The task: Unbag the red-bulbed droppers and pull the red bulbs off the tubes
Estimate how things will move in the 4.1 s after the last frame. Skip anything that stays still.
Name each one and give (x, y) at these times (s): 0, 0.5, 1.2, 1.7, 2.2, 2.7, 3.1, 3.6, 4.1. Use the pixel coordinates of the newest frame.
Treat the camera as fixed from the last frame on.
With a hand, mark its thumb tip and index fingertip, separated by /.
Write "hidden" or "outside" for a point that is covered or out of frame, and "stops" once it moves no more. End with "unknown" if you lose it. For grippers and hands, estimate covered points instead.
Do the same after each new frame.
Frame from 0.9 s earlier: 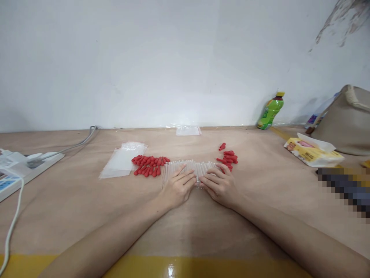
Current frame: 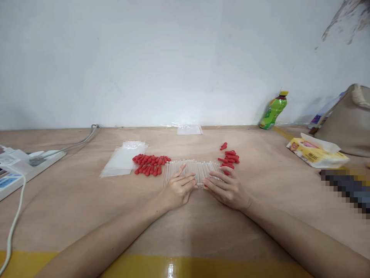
clear dropper tube: (199, 185) (198, 185) (199, 187) (184, 166) (208, 163) hidden hidden hidden hidden
red rubber dropper bulb: hidden hidden hidden (234, 157) (240, 139) (244, 149) (243, 145) (226, 146) (229, 143)
left hand: (195, 186)/(198, 186) (195, 187)/(198, 187) (193, 189)/(197, 189) (175, 172)/(178, 170) (204, 171)/(209, 171) (211, 175)/(211, 178) (225, 195)/(218, 178) (218, 187)/(219, 172) (229, 194)/(222, 165)
right hand: (209, 186)/(204, 185) (206, 186)/(204, 184) (210, 188)/(206, 187) (234, 164)/(230, 160) (240, 142)/(240, 140) (232, 150)/(234, 151) (232, 144)/(232, 146) (220, 145)/(224, 149) (228, 135)/(226, 145)

